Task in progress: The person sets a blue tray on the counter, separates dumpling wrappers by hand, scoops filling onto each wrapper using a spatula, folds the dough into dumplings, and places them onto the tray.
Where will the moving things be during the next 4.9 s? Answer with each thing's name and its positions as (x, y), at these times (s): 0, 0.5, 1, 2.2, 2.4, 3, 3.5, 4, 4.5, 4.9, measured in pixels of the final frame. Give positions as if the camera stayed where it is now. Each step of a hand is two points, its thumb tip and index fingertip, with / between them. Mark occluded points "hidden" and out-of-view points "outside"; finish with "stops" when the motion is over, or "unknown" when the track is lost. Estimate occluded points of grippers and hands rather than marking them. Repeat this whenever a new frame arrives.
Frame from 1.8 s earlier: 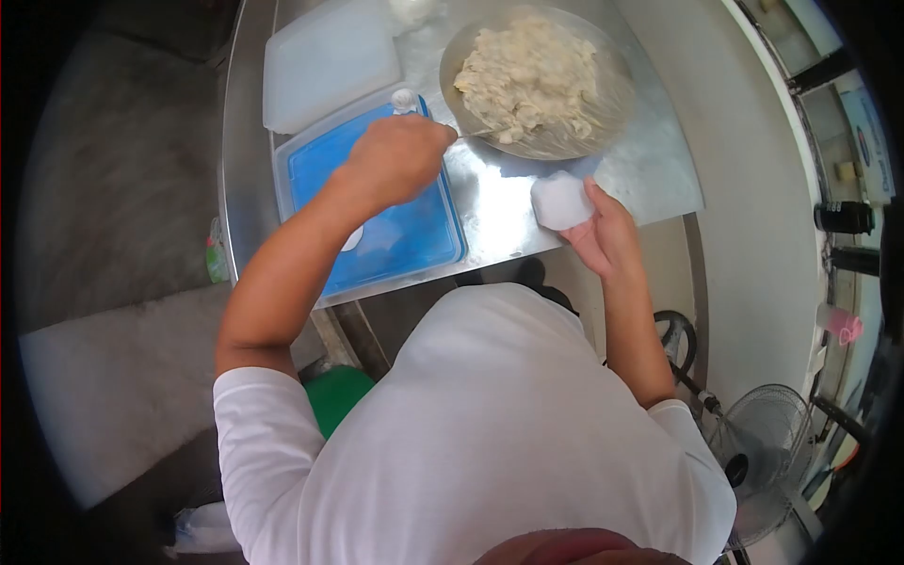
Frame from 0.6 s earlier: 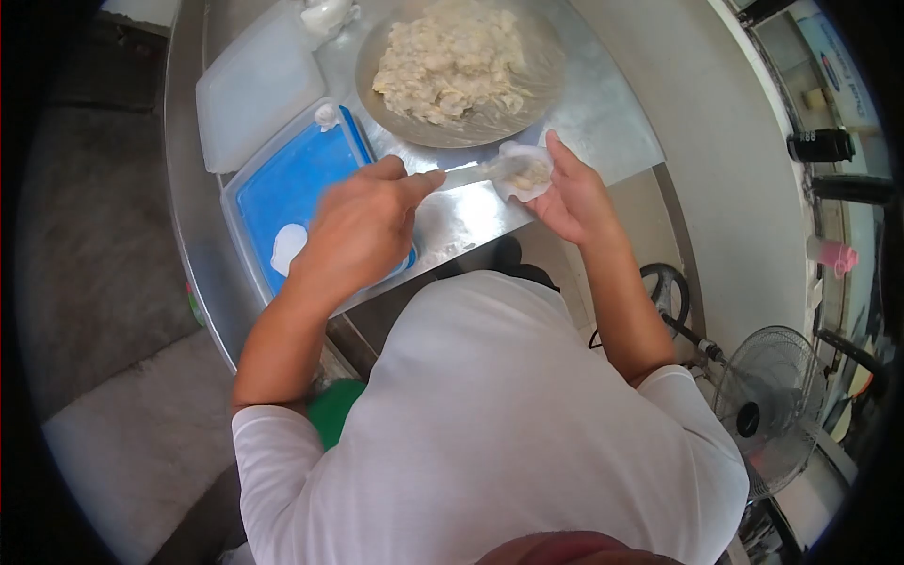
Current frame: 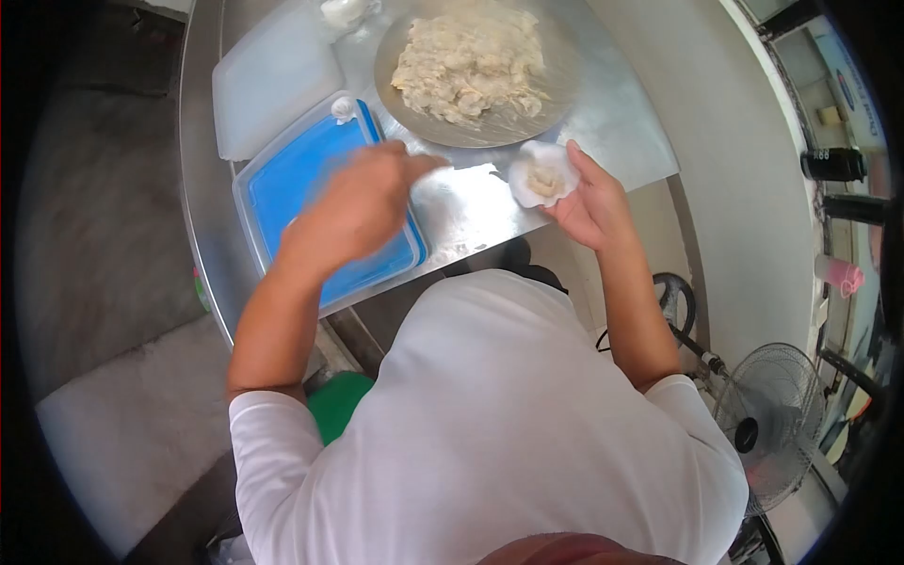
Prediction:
metal spatula: (459, 160) (432, 139) (401, 127) (420, 135) (421, 136) (401, 125) (450, 174) (435, 128) (383, 134) (383, 134)
round white dumpling wrapper: (542, 175) (540, 177) (534, 178) (524, 181) (525, 183) (521, 186) (530, 173) (523, 178) (442, 183) (311, 301)
left hand: (400, 186)/(438, 165) (377, 158)/(404, 144) (343, 151)/(373, 129) (367, 151)/(391, 138) (365, 150)/(389, 138) (354, 132)/(376, 120) (390, 197)/(428, 173) (425, 133)/(424, 107) (399, 190)/(419, 168) (339, 326)/(318, 260)
right hand: (575, 137)/(535, 141) (565, 145)/(534, 148) (554, 143)/(524, 149) (546, 150)/(515, 154) (546, 153)/(518, 157) (540, 155)/(513, 159) (561, 138)/(525, 135) (547, 139)/(514, 139) (469, 215)/(454, 156) (329, 320)/(316, 252)

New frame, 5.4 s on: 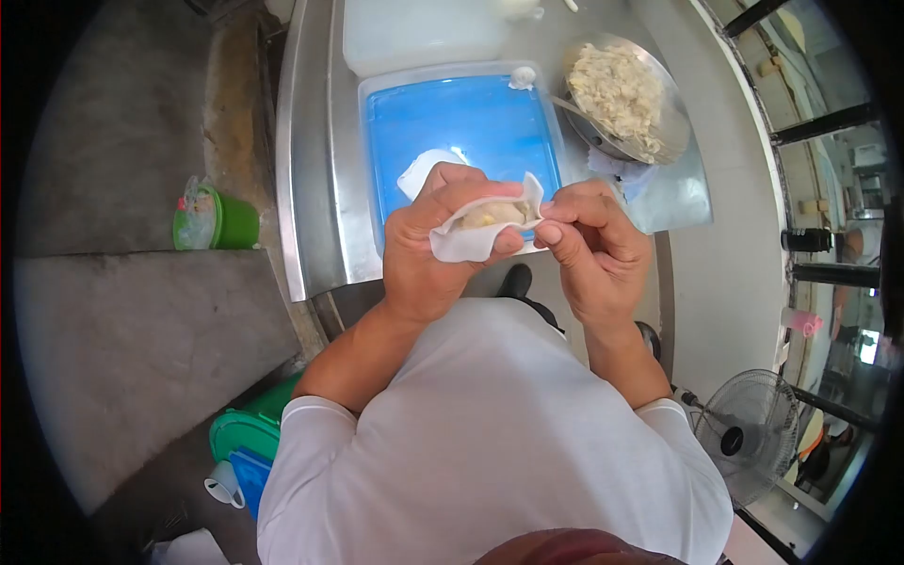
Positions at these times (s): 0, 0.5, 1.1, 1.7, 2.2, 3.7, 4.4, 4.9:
round white dumpling wrapper: (486, 220) (471, 247) (500, 218) (531, 198) (545, 190) (609, 170) (570, 149) (527, 129)
left hand: (523, 240)/(511, 184) (517, 266)/(500, 212) (538, 230)/(523, 182) (544, 216)/(538, 176) (549, 203)/(541, 170) (592, 144)/(608, 153) (577, 163)/(568, 126) (531, 136)/(519, 112)
right hand: (536, 233)/(549, 191) (526, 242)/(525, 217) (554, 218)/(555, 205) (567, 199)/(570, 185) (565, 202)/(567, 187) (630, 183)/(629, 160) (587, 131)/(579, 161) (571, 123)/(567, 154)

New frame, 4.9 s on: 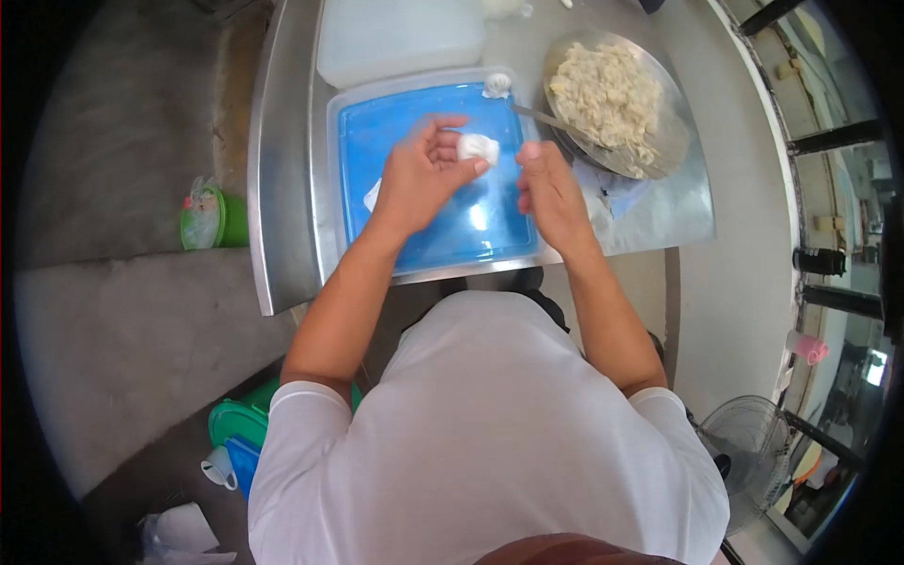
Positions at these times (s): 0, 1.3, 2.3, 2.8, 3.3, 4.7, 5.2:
round white dumpling wrapper: (477, 150) (498, 102) stops
round white dumpling wrapper: (376, 195) (376, 195) (473, 167) (488, 168) (465, 173) (478, 181) (482, 168)
left hand: (482, 158)/(473, 130) (433, 85)/(406, 72) (473, 149)/(479, 141) (442, 174)/(451, 157) (457, 178)/(467, 162) (467, 165)/(478, 153) (445, 160)/(452, 146)
right hand: (524, 143)/(525, 175) (487, 168)/(494, 158) (469, 173)/(476, 141) (511, 149)/(493, 136) (478, 184)/(473, 151) (470, 188)/(475, 150) (505, 162)/(493, 143)

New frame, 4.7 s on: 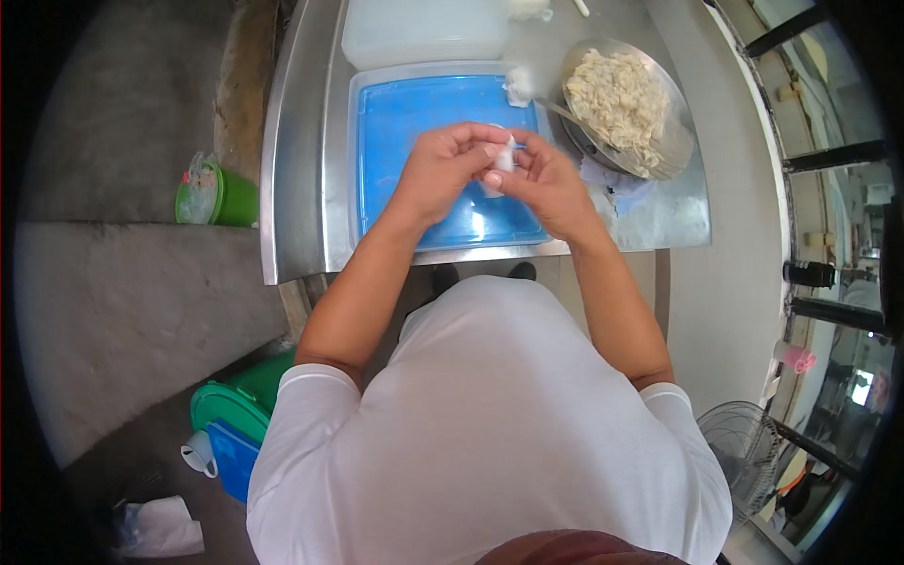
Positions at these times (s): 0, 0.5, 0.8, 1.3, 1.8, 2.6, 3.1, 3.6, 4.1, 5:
round white dumpling wrapper: (501, 162) (505, 150) (486, 146) (510, 167) (518, 156) (484, 170) (484, 174) (483, 175) (483, 173) (477, 179)
left hand: (494, 144)/(504, 135) (474, 137)/(480, 127) (483, 133)/(486, 127) (481, 137)/(489, 127) (488, 161)/(499, 131) (483, 155)/(477, 137) (485, 167)/(478, 141) (484, 166)/(480, 142) (483, 164)/(479, 146) (479, 163)/(479, 161)
right hand: (498, 165)/(500, 133) (531, 145)/(518, 128) (494, 167)/(502, 130) (532, 149)/(512, 142) (543, 139)/(536, 128) (504, 161)/(515, 149) (498, 163)/(497, 162) (496, 168)/(496, 163) stops

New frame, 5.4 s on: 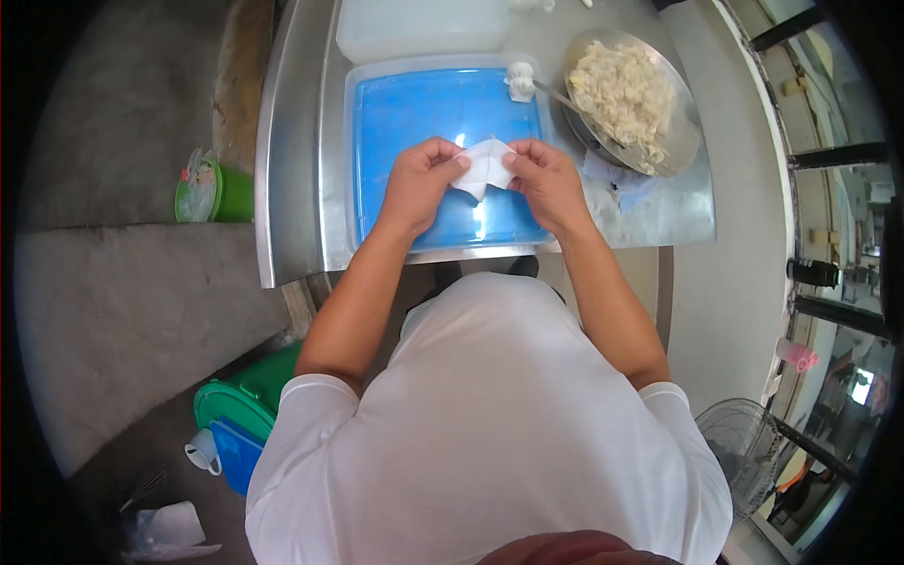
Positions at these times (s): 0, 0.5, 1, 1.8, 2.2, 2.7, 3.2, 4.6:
metal spatula: (573, 107) (573, 107) (573, 107) (573, 107) (573, 107) (573, 107) hidden (630, 149)
round white dumpling wrapper: (476, 168) (475, 164) (476, 170) (419, 160) (402, 174) (404, 196) (618, 140) (655, 212)
thin white dough wrapper piece: (501, 162) (497, 160) (500, 157) (527, 171) (521, 159) (610, 4) (691, 20) hidden
left hand: (468, 155)/(468, 152) (472, 148)/(474, 147) (477, 148)/(475, 145) (397, 132)/(399, 127) (388, 149)/(391, 143) (394, 176)/(394, 164) (627, 123)/(625, 104) (594, 137)/(606, 134)
right hand: (502, 152)/(501, 150) (509, 148)/(499, 142) (491, 150)/(490, 144) (533, 151)/(524, 146) (530, 122)/(513, 130) (605, 1)/outside (671, 92)/(585, 77) (680, 198)/(657, 190)

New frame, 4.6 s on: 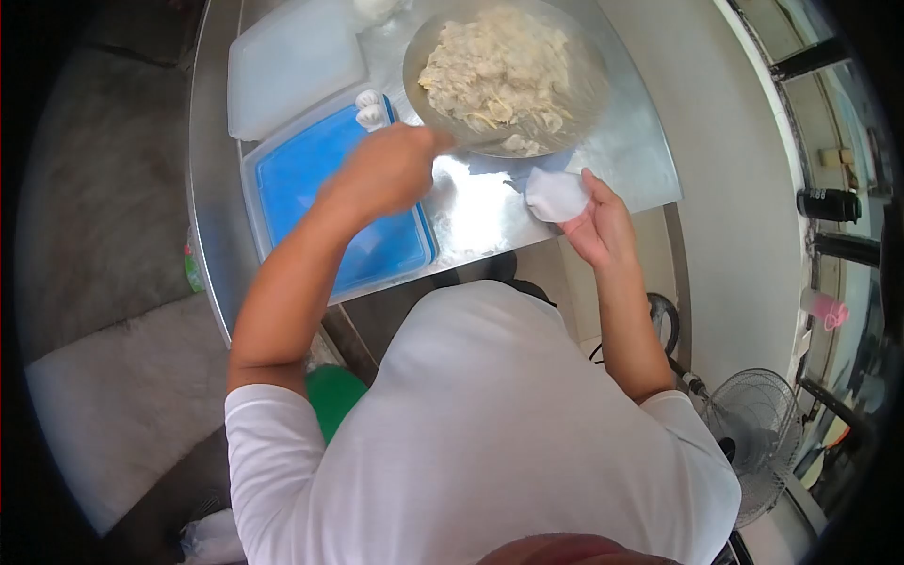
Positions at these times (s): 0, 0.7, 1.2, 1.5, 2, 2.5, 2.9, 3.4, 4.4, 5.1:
metal spatula: (469, 145) (511, 144) (520, 163) (527, 171) (487, 147) (427, 120) stops
round white dumpling wrapper: (557, 195) (576, 172) (581, 178) (581, 180) (575, 181) (506, 162) (509, 160) (440, 203) (253, 305) (237, 300)
left hand: (416, 154)/(443, 138) (463, 154)/(490, 142) (466, 171)/(502, 160) (465, 177)/(505, 165) (437, 154)/(466, 139) (484, 140)/(493, 141) (481, 192)/(493, 149) (473, 226)/(458, 166) (273, 318)/(259, 287) (256, 316)/(237, 288)
right hand: (585, 170)/(556, 166) (610, 151)/(578, 141) (620, 153)/(583, 144) (619, 153)/(580, 147) (609, 154)/(573, 151) (524, 157)/(508, 138) (534, 188)/(521, 142) (495, 236)/(513, 153) (269, 316)/(264, 299) (249, 310)/(245, 297)

